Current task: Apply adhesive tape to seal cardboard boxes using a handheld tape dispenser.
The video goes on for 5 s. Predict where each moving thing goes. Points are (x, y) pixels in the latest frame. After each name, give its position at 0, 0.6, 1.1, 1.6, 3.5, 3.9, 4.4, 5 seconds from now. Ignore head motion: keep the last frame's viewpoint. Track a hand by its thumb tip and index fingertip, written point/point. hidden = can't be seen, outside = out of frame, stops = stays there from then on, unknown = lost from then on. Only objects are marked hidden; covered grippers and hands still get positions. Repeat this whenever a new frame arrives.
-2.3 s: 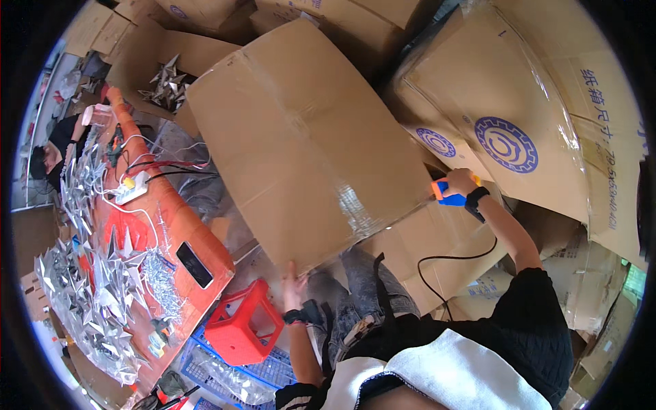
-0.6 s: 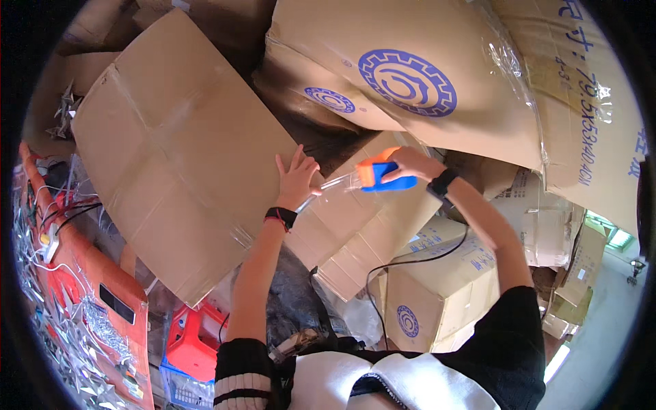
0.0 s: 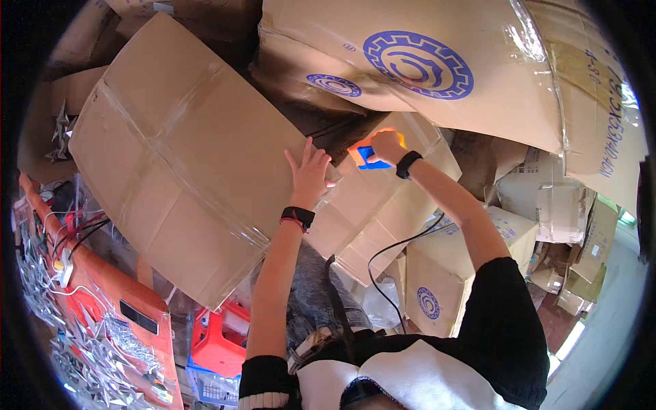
blue and orange tape dispenser: (371, 155) (342, 164) (370, 173) (234, 279) (250, 368) (241, 363) (244, 366) (247, 371)
left hand: (331, 185)/(328, 162) (334, 181)/(340, 171) (301, 201)/(304, 177) (237, 322)/(227, 300) (249, 371)/(253, 363) (241, 365)/(246, 359) (242, 369)/(247, 363) (245, 373)/(251, 366)
right hand: (371, 164)/(379, 149) (336, 159)/(341, 151) (366, 163)/(380, 165) (246, 288)/(237, 258) (303, 210)/(302, 205) (327, 168)/(330, 167) (339, 150)/(345, 166) (339, 141)/(337, 152)

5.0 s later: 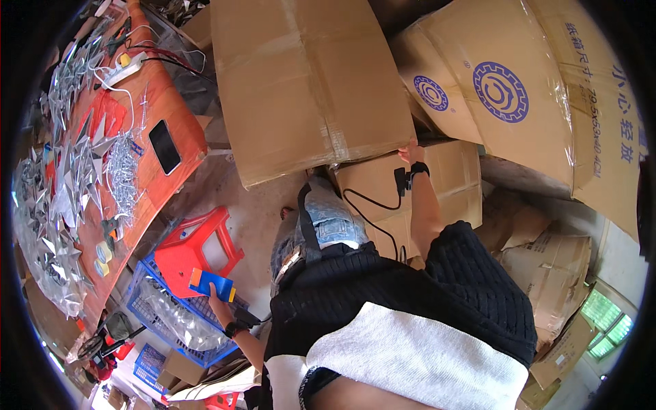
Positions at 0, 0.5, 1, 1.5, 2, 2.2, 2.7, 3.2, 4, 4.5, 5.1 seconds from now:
blue and orange tape dispenser: (211, 285) (217, 292) (241, 316) (189, 282) (212, 246) (232, 250) (251, 276) (263, 282) (385, 197) (401, 164) (399, 163)
left hand: (209, 285)/(218, 284) (216, 293)/(224, 290) (239, 316)/(246, 311) (204, 295)/(202, 283) (252, 268)/(220, 252) (246, 296)/(219, 271) (228, 289)/(227, 284) (235, 281)/(231, 280) (197, 220)/(200, 225) (240, 181)/(241, 189) (244, 182)/(244, 190)
right hand: (411, 136)/(403, 145) (280, 177)/(276, 171) (259, 184)/(261, 180) (240, 212)/(242, 207) (236, 262)/(221, 231) (257, 266)/(246, 231) (273, 291)/(264, 255) (280, 295)/(276, 262) (392, 205)/(393, 174) (404, 165)/(410, 148) (402, 164)/(410, 149)

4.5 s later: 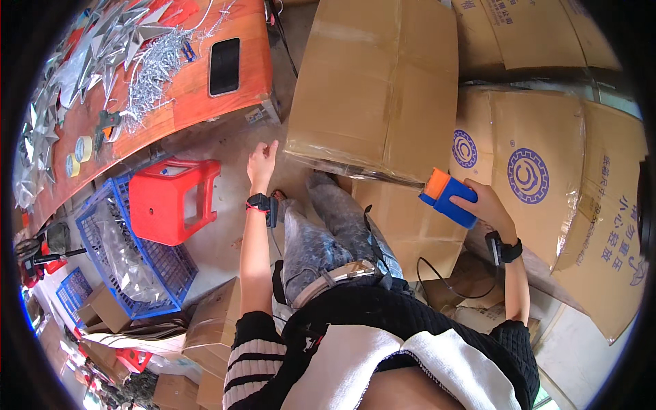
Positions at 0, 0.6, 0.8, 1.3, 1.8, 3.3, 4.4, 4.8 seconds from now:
blue and orange tape dispenser: (449, 198) (447, 197) (448, 195) (447, 195) (445, 195) (426, 182) (412, 182) (411, 183)
left hand: (276, 143)/(269, 151) (278, 145)/(270, 154) (280, 144)/(272, 153) (278, 146)/(270, 154) (282, 146)/(278, 154) (285, 161)/(272, 148) (370, 192)/(382, 170) (362, 196)/(377, 172)

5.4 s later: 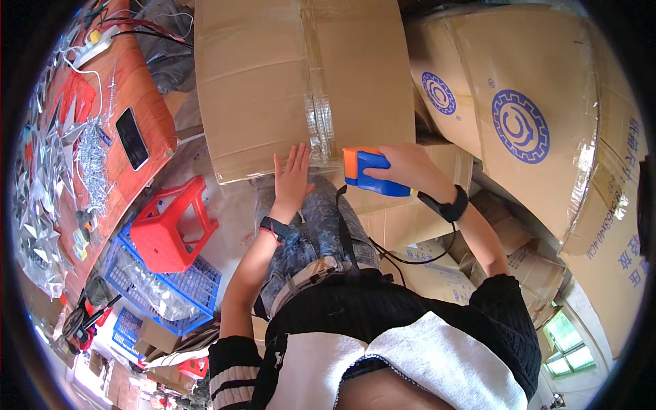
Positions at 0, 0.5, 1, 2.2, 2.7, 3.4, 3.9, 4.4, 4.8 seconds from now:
blue and orange tape dispenser: (374, 171) (375, 168) (368, 166) (379, 172) (375, 167) (372, 165) (378, 166) (473, 175) (456, 169)
left hand: (311, 185)/(306, 149) (306, 194)/(305, 155) (315, 194)/(318, 163) (312, 195)/(314, 162) unknown
right hand: (368, 173)/(383, 160) (373, 168)/(375, 148) (363, 164)/(373, 155) (375, 172)/(383, 159) (370, 166)/(377, 156) (366, 163)/(374, 154) (381, 169)/(380, 150) (471, 180)/(477, 167) (453, 174)/(461, 163)

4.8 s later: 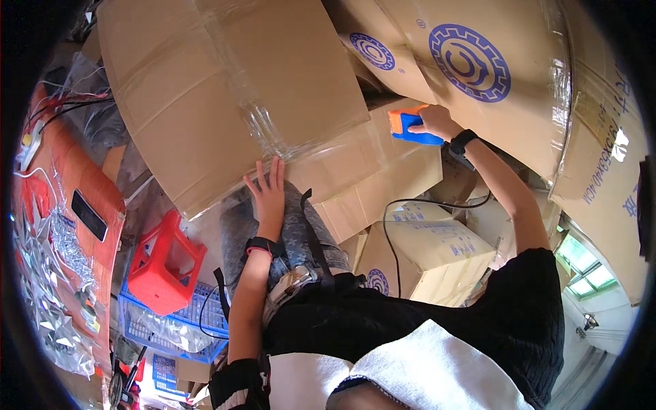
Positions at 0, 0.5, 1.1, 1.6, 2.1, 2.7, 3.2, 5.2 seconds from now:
blue and orange tape dispenser: (414, 125) (409, 121) (393, 117) (384, 144) (345, 192) (291, 269) (287, 247) (310, 244)
right hand: (412, 131)/(419, 117) (407, 129)/(416, 115) (385, 119)/(397, 106) (374, 134)/(388, 138) (340, 181)/(351, 190) (293, 259)/(293, 265) (294, 243)/(287, 252) (313, 235)/(315, 244)

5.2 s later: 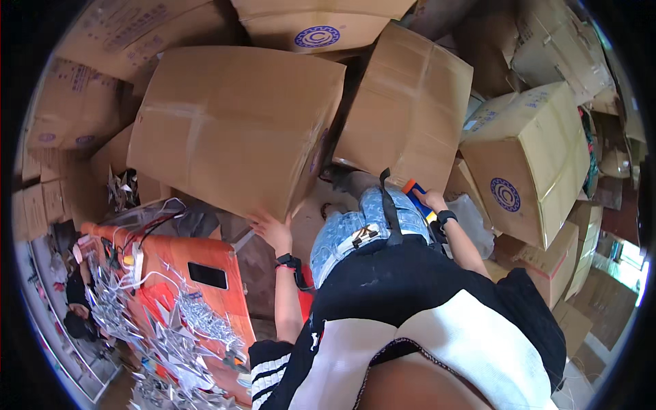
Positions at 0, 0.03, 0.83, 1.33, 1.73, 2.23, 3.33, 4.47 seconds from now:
blue and orange tape dispenser: (418, 200) (418, 199) (419, 199) (416, 181) (401, 160) (399, 150) (379, 123) (339, 146)
left hand: (288, 215)/(256, 206) (288, 216)/(255, 209) (303, 203)/(308, 203) (288, 202)/(297, 203) (326, 181)/(316, 165) (387, 179)/(367, 153) (338, 187)/(341, 156) (302, 137)/(303, 137)
right hand: (413, 189)/(424, 198) (413, 189)/(425, 198) (413, 188)/(427, 195) (417, 172)/(426, 175) (416, 161)/(406, 151) (417, 161)/(405, 141) (403, 154)/(407, 125) (348, 142)/(356, 144)

